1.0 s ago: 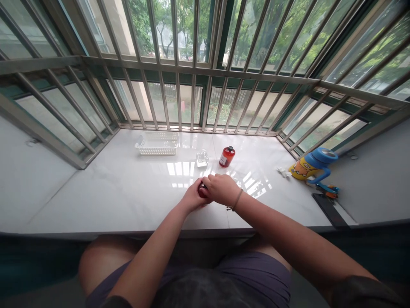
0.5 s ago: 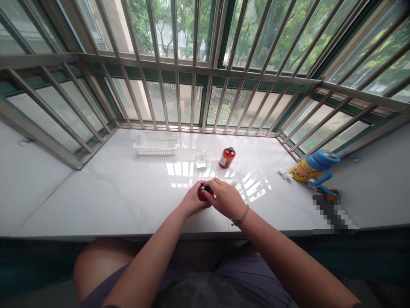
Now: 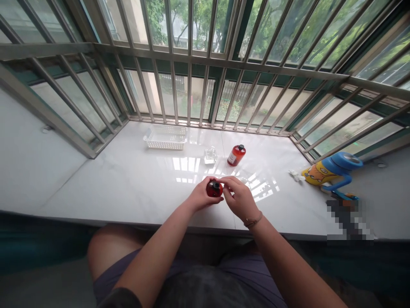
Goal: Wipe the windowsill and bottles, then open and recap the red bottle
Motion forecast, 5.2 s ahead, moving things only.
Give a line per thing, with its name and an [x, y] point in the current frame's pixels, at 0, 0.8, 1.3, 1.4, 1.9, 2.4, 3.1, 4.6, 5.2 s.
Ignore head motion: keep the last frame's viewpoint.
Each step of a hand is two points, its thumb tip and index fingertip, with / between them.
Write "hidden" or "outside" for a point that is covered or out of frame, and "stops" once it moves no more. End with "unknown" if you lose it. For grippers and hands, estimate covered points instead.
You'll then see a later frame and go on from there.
red bottle with black cap: [214, 190] [213, 190] [213, 196] [213, 197] [217, 202] [224, 194] [221, 195] [220, 198] [225, 197]
left hand: [223, 200]/[218, 182] [223, 194]/[217, 181] [225, 187]/[219, 180] [225, 187]/[219, 180] [224, 192]/[225, 186] [230, 204]/[223, 186] [226, 207]/[223, 190] [226, 208]/[222, 194] [227, 212]/[218, 186]
right hand: [226, 187]/[217, 182] [223, 189]/[215, 180] [227, 183]/[220, 177] [226, 183]/[220, 178] [226, 190]/[220, 182] [240, 183]/[244, 174] [217, 195]/[219, 194] [215, 195]/[221, 195] [243, 186]/[246, 196]

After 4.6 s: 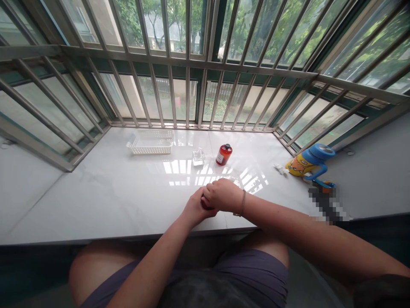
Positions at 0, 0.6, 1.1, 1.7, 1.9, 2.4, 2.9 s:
red bottle with black cap: [206, 202] [211, 200] [214, 190] [243, 167] [247, 162] [251, 153] [251, 153]
left hand: [216, 209]/[211, 196] [217, 214]/[207, 188] [216, 202]/[209, 183] [242, 178]/[236, 168] [246, 172]/[238, 166] [233, 169]/[232, 172] [202, 162]/[193, 149]
right hand: [204, 198]/[210, 197] [228, 187]/[233, 197] [225, 186]/[239, 166] [259, 190]/[279, 177] [259, 189]/[278, 176] [243, 175]/[263, 162] [227, 153]/[238, 139]

